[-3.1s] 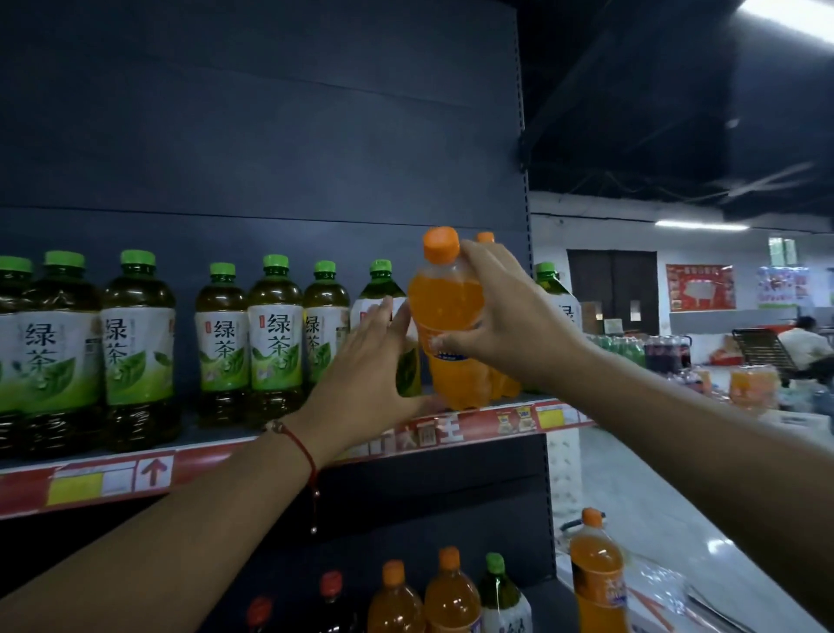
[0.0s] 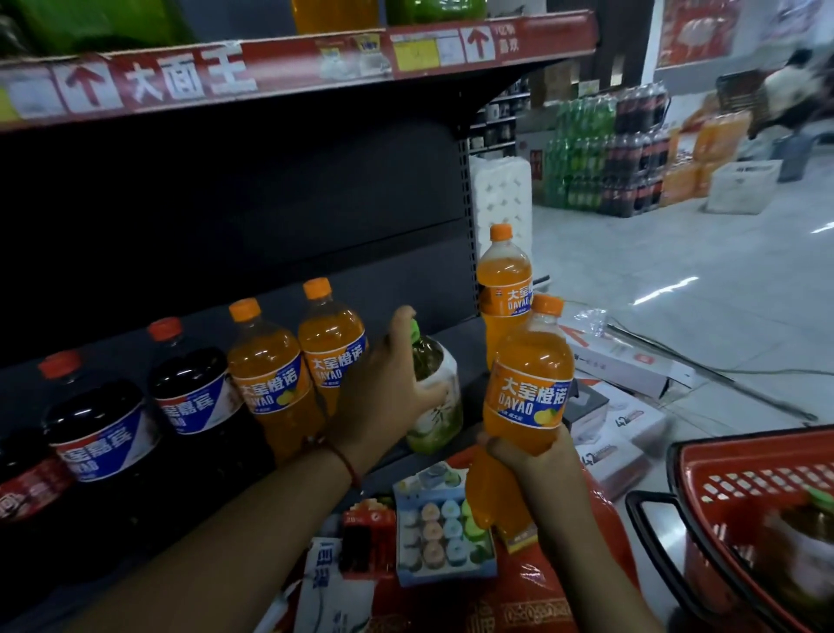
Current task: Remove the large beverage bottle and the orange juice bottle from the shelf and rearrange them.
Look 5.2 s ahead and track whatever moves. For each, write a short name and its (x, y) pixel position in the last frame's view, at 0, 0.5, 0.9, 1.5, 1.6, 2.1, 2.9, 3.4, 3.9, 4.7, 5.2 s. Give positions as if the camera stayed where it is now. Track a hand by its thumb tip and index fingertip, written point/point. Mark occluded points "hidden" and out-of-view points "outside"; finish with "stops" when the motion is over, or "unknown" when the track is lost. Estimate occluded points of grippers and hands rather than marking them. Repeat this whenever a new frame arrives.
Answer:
orange soda bottle: hidden hidden (422, 346) (406, 350) (403, 334) stops
orange soda bottle: (335, 13) (335, 13) (335, 13) (335, 13) (335, 13) (335, 13) (335, 13) (335, 13) outside outside (398, 123)
large green tea bottle: (433, 392) (374, 431) (319, 468) (220, 536) (218, 537) (128, 443) outside outside outside outside outside

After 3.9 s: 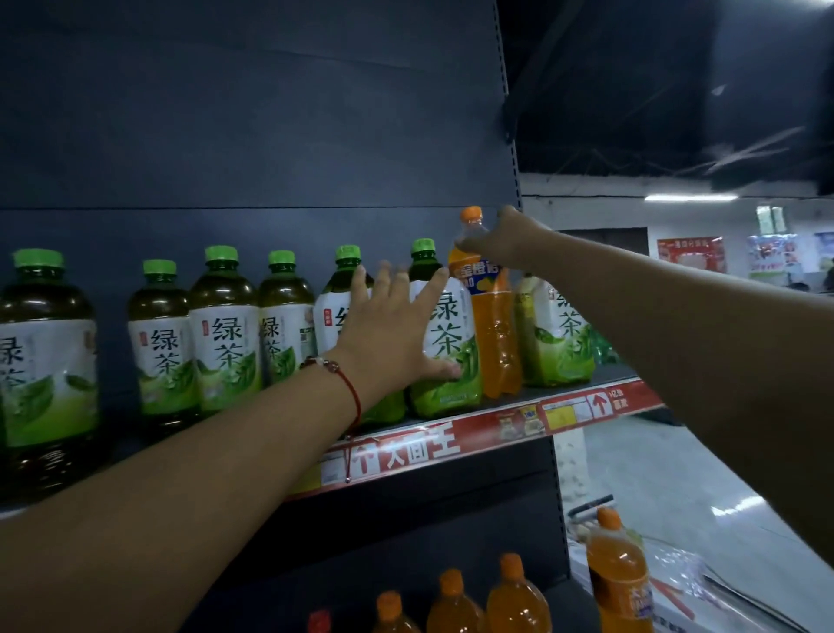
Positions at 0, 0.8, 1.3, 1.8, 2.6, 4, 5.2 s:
orange soda bottle: (486, 307) (564, 295) (603, 531) outside outside (576, 624) (569, 632)
large green tea bottle: (555, 326) (555, 326) (555, 326) hidden hidden hidden (547, 310)
left hand: (466, 365)/(443, 261) (482, 367)/(457, 270) outside/(609, 532) outside outside outside/(518, 578) (504, 396)/(480, 316)
right hand: (459, 238)/(498, 216) (567, 254)/(619, 210) (649, 451)/(647, 447) outside outside outside/(587, 632) (547, 366)/(561, 315)

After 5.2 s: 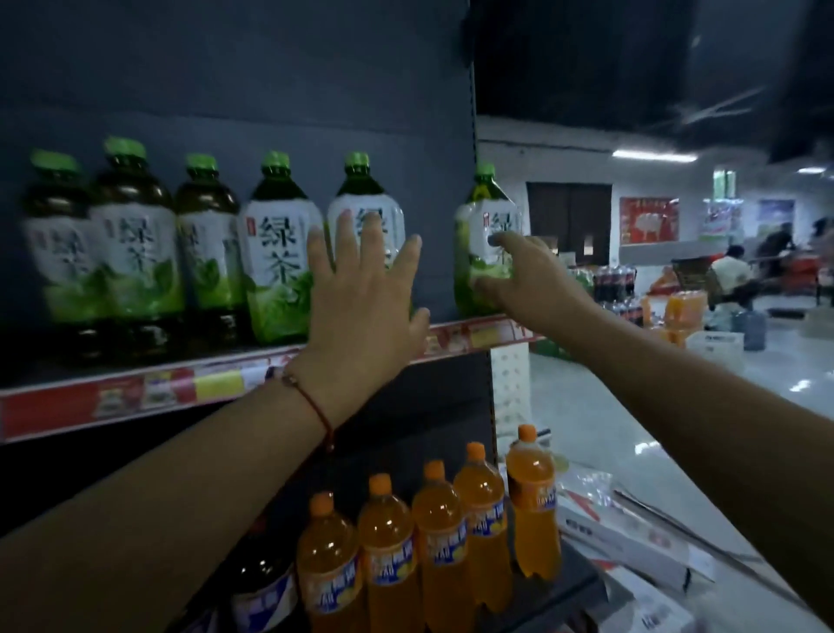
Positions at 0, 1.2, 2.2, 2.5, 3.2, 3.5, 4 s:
large green tea bottle: (487, 241) (496, 267) outside outside (347, 574) (470, 288) (454, 244)
left hand: (426, 309)/(407, 231) (450, 277)/(412, 237) outside outside (354, 602)/(320, 518) (491, 299)/(445, 194) (409, 292)/(404, 239)
right hand: (470, 283)/(490, 237) (475, 314)/(511, 266) outside outside outside/(344, 578) (449, 343)/(469, 302) (438, 263)/(448, 262)

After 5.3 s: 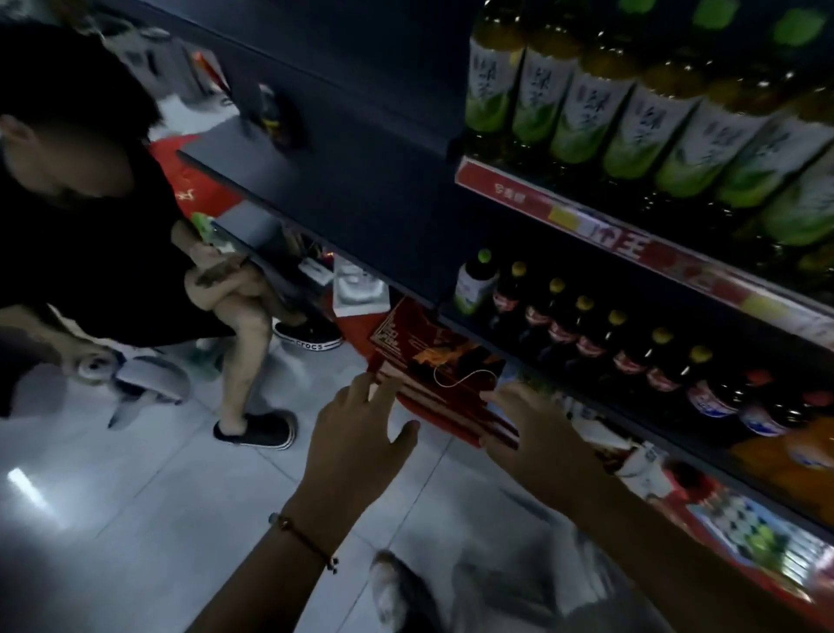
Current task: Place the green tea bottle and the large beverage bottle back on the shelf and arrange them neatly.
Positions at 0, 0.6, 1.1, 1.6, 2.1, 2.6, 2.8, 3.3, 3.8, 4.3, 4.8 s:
large green tea bottle: (474, 283) (474, 283) (474, 283) (445, 312) (389, 386) outside outside outside hidden outside outside
left hand: (414, 428)/(398, 382) (434, 351)/(431, 322) (481, 310)/(462, 272) (447, 332)/(447, 317) (378, 369)/(400, 374) outside outside outside unknown
right hand: (481, 434)/(483, 394) (470, 366)/(478, 342) (461, 333)/(476, 308) (432, 337)/(450, 322) (362, 411)/(407, 384) outside/(583, 630) outside outside unknown

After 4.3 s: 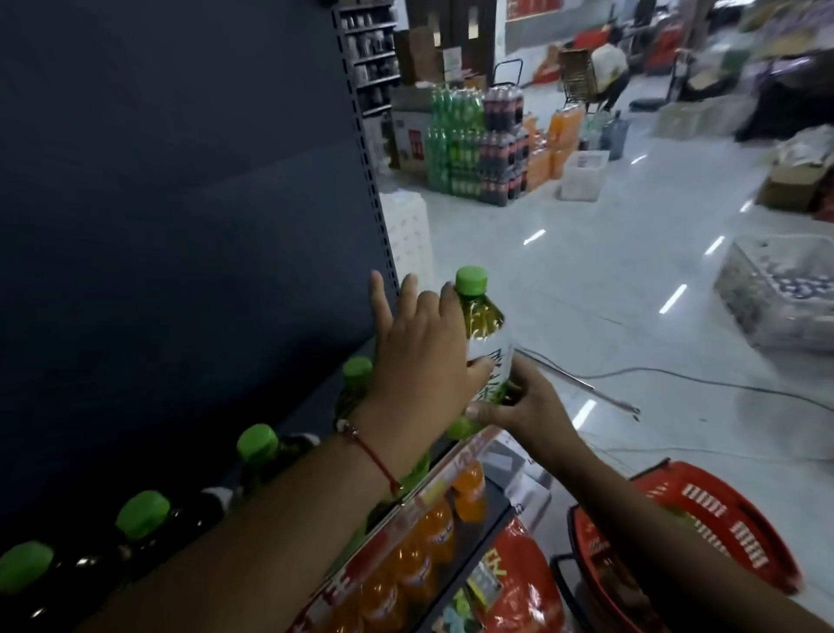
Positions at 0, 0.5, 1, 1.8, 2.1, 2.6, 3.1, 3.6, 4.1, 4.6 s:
large green tea bottle: (477, 352) (457, 342) (436, 355) hidden hidden hidden hidden hidden hidden hidden
left hand: (498, 352)/(449, 286) (464, 346)/(419, 298) (369, 585)/(361, 532) unknown
right hand: (472, 416)/(480, 367) (455, 389)/(461, 343) (433, 530)/(415, 481) unknown

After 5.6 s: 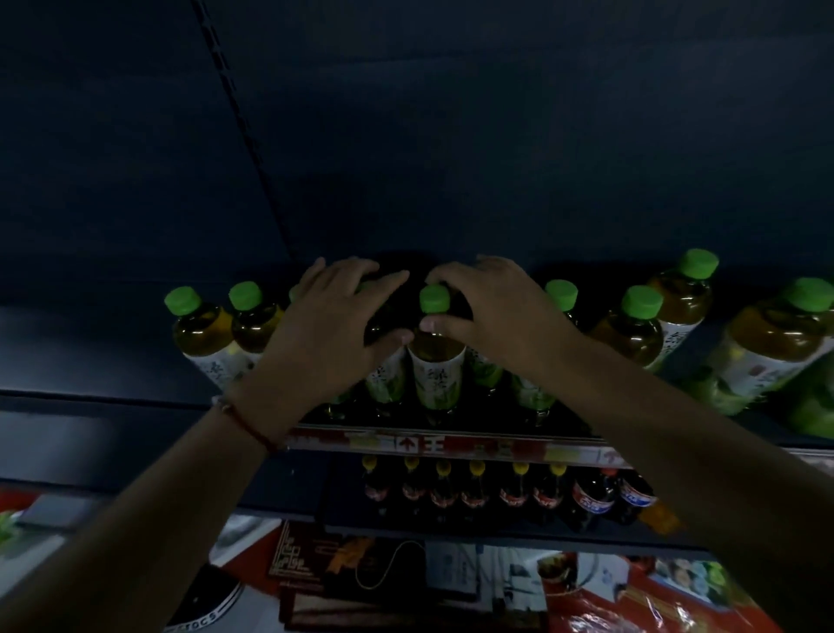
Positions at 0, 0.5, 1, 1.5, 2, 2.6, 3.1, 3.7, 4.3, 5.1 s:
small green tea bottle: (486, 365) (486, 365) (486, 345) (495, 352) stops
small green tea bottle: (538, 372) (542, 362) (552, 355) stops
small green tea bottle: (674, 313) (674, 313) (674, 313) (674, 313) (684, 327) (700, 356) stops
small green tea bottle: (762, 359) (762, 359) (762, 359) (762, 359) (762, 359) (762, 359) (779, 360) (801, 360) (798, 358) hidden
left hand: (410, 328)/(399, 273) (458, 359)/(453, 274) (455, 358)/(447, 275) (497, 358)/(483, 257) (660, 364)/(637, 280) (644, 361)/(638, 276) (753, 361)/(744, 266) (801, 369)/(802, 263) (809, 364)/(790, 262) outside
right hand: (420, 326)/(428, 284) (532, 339)/(537, 264) (491, 305)/(491, 273) (544, 299)/(532, 237) (700, 296)/(685, 228) (715, 315)/(709, 293) (796, 325)/(805, 260) outside outside outside

